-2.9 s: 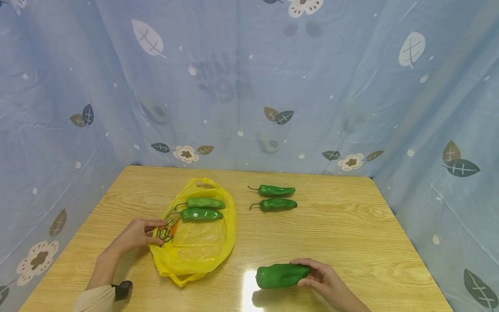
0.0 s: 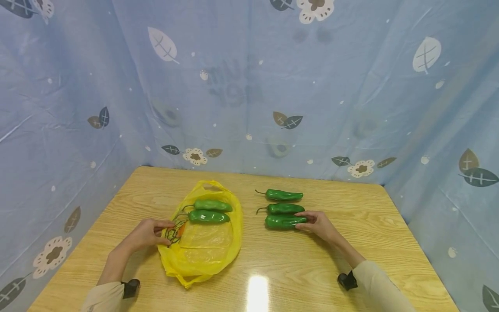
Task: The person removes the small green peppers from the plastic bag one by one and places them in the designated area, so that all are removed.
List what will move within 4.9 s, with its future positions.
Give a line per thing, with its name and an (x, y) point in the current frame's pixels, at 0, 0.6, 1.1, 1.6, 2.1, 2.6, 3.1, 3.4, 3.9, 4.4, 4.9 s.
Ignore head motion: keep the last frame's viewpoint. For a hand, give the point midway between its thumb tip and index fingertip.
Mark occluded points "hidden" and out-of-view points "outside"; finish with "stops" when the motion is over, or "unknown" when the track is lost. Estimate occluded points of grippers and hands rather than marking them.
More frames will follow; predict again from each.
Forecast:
right hand: (297, 222) (298, 220) (311, 214) (299, 211) (275, 228) (249, 232) (229, 225) (224, 217) (213, 217) (210, 219) (224, 215)

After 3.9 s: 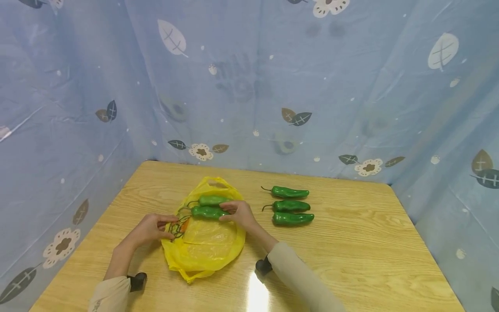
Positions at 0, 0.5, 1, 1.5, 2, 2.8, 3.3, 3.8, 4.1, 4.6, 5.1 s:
plump dark green pepper with stem: (211, 212) (209, 212) (221, 211) (249, 220) (267, 244) (290, 272) (297, 289) (293, 276) (296, 267) (301, 250) (300, 238)
right hand: (219, 213) (216, 215) (230, 212) (262, 222) (281, 243) (306, 273) (313, 290) (308, 277) (311, 268) (316, 251) (314, 239)

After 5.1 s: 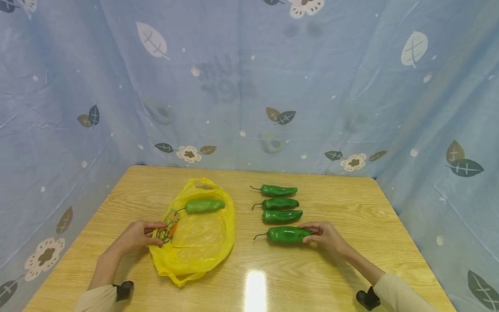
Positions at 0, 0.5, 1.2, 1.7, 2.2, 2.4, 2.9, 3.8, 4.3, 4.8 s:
right hand: (302, 236) (299, 232) (299, 231) (313, 220) (311, 228) (305, 236) (284, 254) (243, 241) (231, 233) (223, 214)

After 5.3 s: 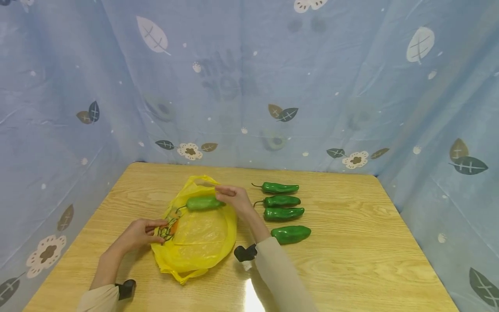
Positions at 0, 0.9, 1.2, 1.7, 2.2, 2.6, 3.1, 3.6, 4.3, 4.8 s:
light green pepper: (206, 203) (204, 202) (203, 204) (202, 204) (207, 205) (212, 202) (240, 204) (262, 218) (280, 252) (286, 273)
right hand: (216, 193) (212, 200) (212, 203) (210, 203) (215, 204) (222, 201) (253, 206) (276, 221) (296, 251) (302, 274)

